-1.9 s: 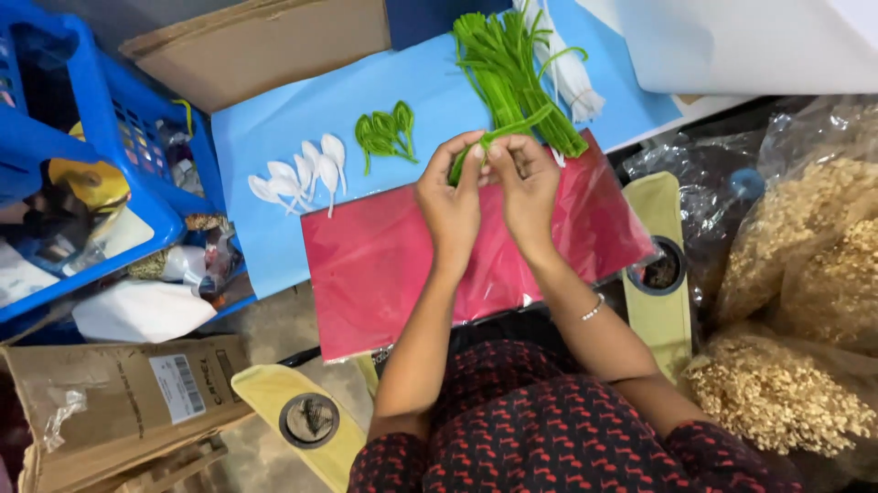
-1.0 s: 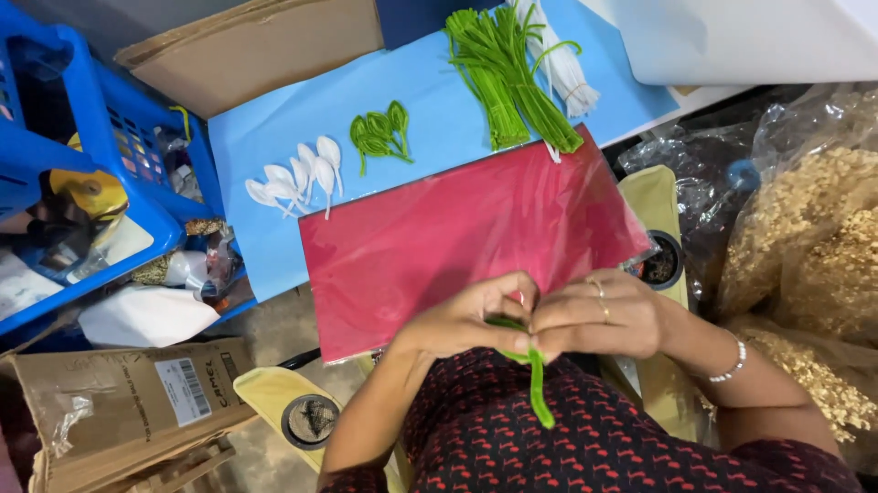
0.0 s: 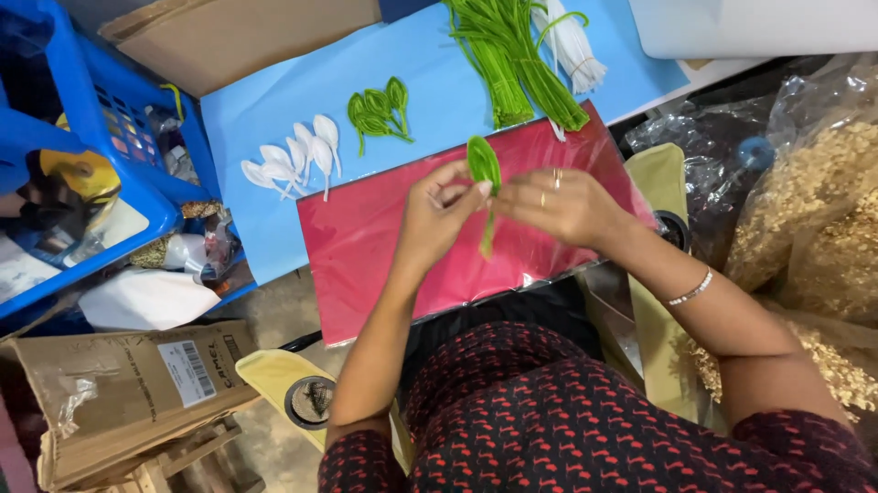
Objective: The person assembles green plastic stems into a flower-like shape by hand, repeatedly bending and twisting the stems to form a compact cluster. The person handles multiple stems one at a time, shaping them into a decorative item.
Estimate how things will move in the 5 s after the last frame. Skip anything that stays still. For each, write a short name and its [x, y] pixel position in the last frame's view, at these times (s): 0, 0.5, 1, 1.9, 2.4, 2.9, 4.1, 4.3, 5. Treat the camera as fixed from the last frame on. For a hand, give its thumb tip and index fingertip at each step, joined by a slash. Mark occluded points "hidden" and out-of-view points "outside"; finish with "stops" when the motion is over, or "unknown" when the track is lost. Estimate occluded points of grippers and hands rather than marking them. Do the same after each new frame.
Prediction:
green pipe-cleaner leaf: [483, 168] [500, 145] [493, 135] [491, 130] [494, 128] [446, 177] [505, 209] [506, 206] [506, 173]
left hand: [492, 183]/[489, 158] [493, 155]/[491, 130] [482, 143]/[483, 114] [475, 130]/[482, 108] [496, 148]/[490, 110] [463, 188]/[457, 171] [517, 216]/[515, 206] [520, 214]/[519, 199] [521, 179]/[513, 169]
right hand: [513, 206]/[501, 204] [506, 140]/[512, 124] [507, 131]/[505, 125] [501, 112]/[497, 102] [508, 115]/[503, 99] [506, 177]/[496, 166] [509, 225]/[500, 218] [512, 224]/[510, 220] [510, 197]/[513, 190]

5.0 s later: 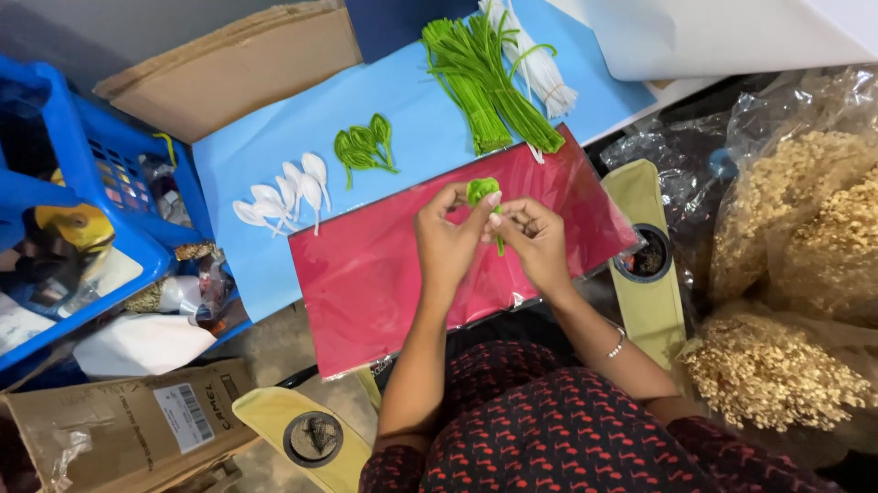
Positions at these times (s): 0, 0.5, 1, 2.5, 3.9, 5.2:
green pipe-cleaner leaf: [484, 196] [501, 193] [499, 193] [502, 184] [472, 173] [518, 218]
left hand: [498, 201]/[490, 192] [517, 199]/[509, 197] [493, 197]/[498, 170] [495, 198]/[497, 165] [479, 183]/[475, 182] [518, 226]/[522, 233]
right hand: [491, 219]/[494, 211] [511, 216]/[519, 221] [506, 185]/[506, 176] [509, 171]/[511, 163] [480, 213]/[497, 187] [528, 201]/[518, 179]

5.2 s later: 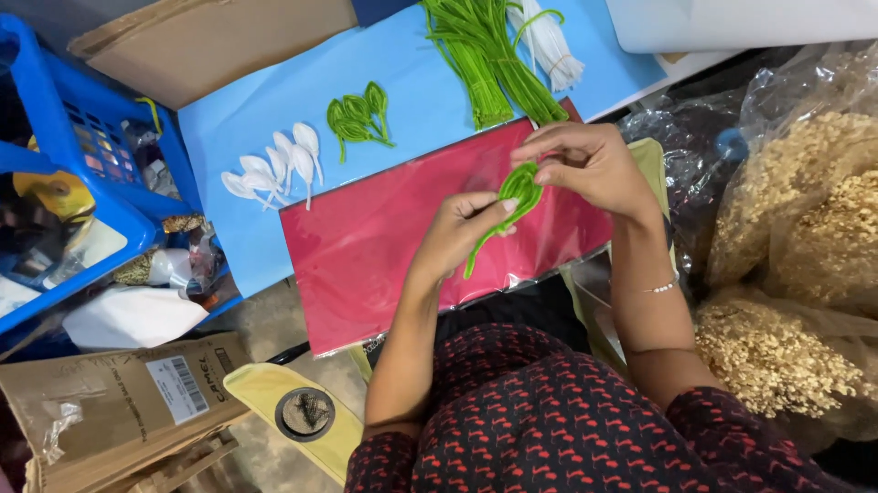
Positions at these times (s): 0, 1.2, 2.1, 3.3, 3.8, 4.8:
green pipe-cleaner leaf: [517, 196] [525, 219] [503, 168] [478, 161] [479, 159] [462, 135]
left hand: [517, 204]/[521, 212] [519, 224]/[518, 239] [505, 181]/[504, 186] [464, 162]/[469, 131] [465, 153]/[464, 135] [446, 138]/[447, 120]
right hand: [528, 178]/[519, 154] [539, 202]/[540, 188] [507, 152]/[518, 146] [483, 144]/[480, 136] [488, 142]/[489, 134] [484, 178]/[476, 170]

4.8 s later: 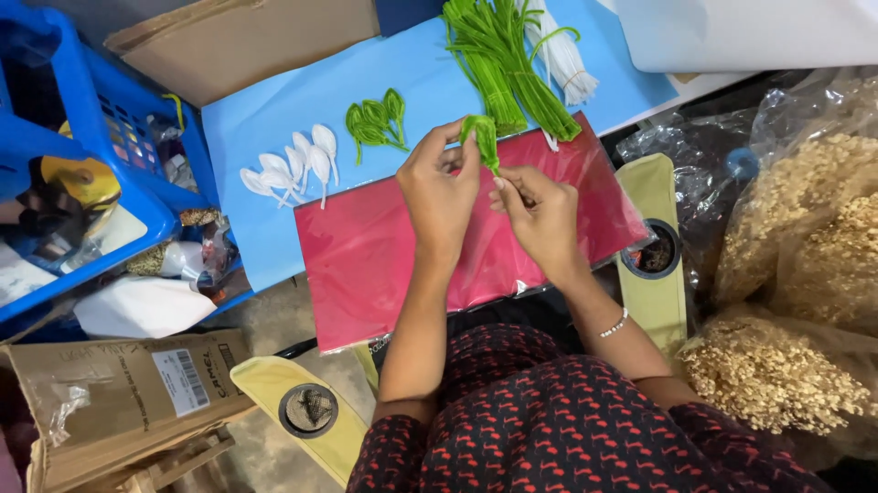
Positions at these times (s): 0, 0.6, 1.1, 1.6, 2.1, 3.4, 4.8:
green pipe-cleaner leaf: [481, 142] [489, 138] [513, 161] [505, 184] [505, 176] [519, 175] [520, 173]
left hand: [466, 144]/[468, 127] [474, 135]/[482, 115] [498, 154]/[513, 129] [502, 174]/[506, 157] [496, 172]/[504, 156] [520, 192]/[515, 179] [519, 185]/[511, 171]
right hand: [500, 185]/[493, 176] [513, 183]/[502, 161] [524, 147]/[522, 136] [521, 164]/[519, 156] [510, 154]/[507, 152] [523, 150]/[521, 135] [543, 149]/[539, 148]

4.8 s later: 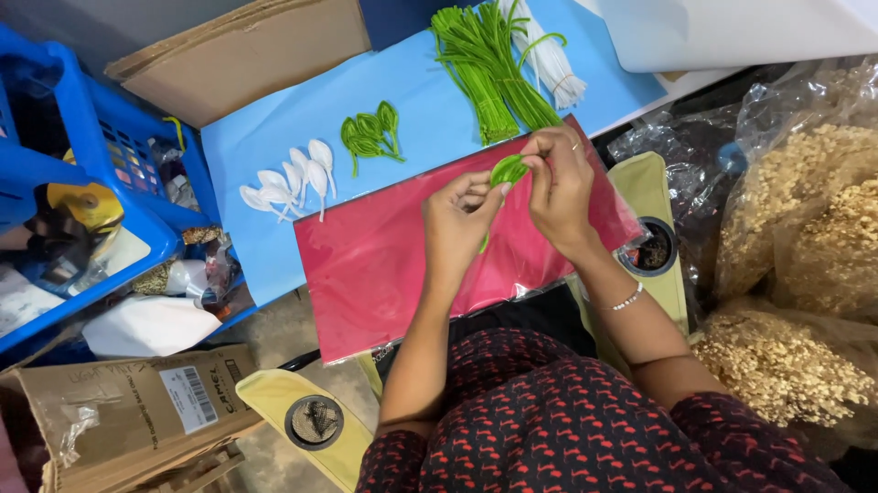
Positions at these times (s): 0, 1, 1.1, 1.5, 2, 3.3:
green pipe-cleaner leaf: [506, 175] [492, 167] [485, 164] [474, 149] [464, 142] [443, 153]
left hand: [506, 188]/[498, 174] [482, 170]/[487, 150] [474, 168]/[477, 145] [476, 161]/[470, 141] [474, 170]/[469, 159] [453, 177]/[453, 170]
right hand: [527, 151]/[524, 151] [500, 152]/[494, 144] [500, 158]/[496, 130] [483, 195]/[484, 181] [486, 196]/[480, 192] [528, 276]/[521, 277]

